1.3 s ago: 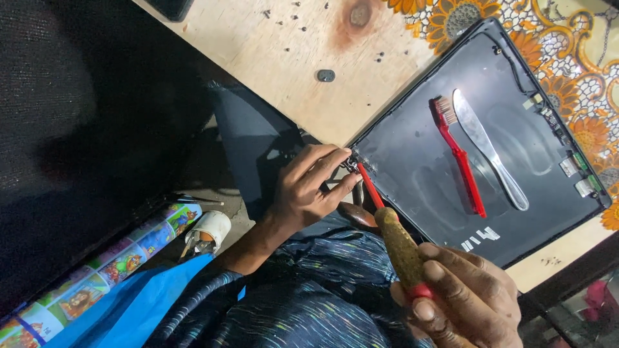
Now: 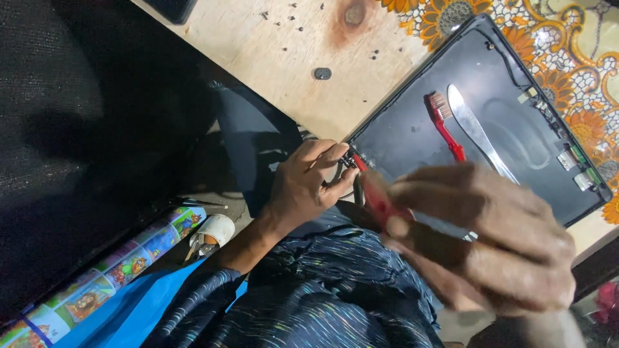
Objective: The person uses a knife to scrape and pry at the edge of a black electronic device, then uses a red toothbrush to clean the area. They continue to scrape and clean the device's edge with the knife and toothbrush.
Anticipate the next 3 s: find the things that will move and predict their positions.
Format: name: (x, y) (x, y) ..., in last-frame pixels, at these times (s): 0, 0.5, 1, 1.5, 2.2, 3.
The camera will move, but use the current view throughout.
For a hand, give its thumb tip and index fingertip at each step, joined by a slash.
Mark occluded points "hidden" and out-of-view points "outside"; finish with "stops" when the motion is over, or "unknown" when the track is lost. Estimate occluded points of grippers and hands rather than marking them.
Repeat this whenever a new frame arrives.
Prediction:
red screwdriver with yellowish handle: (378, 200) (348, 202) (379, 186) (381, 191) (384, 197) hidden
left hand: (355, 170)/(347, 153) (346, 180)/(342, 157) (349, 194)/(341, 161) (331, 158)/(330, 145) (345, 178)/(340, 163) (333, 168)/(334, 146)
right hand: (384, 234)/(409, 246) (347, 209)/(359, 223) (370, 236)/(357, 203) (351, 225)/(366, 229) (383, 228)/(390, 222) (369, 248)/(396, 231)

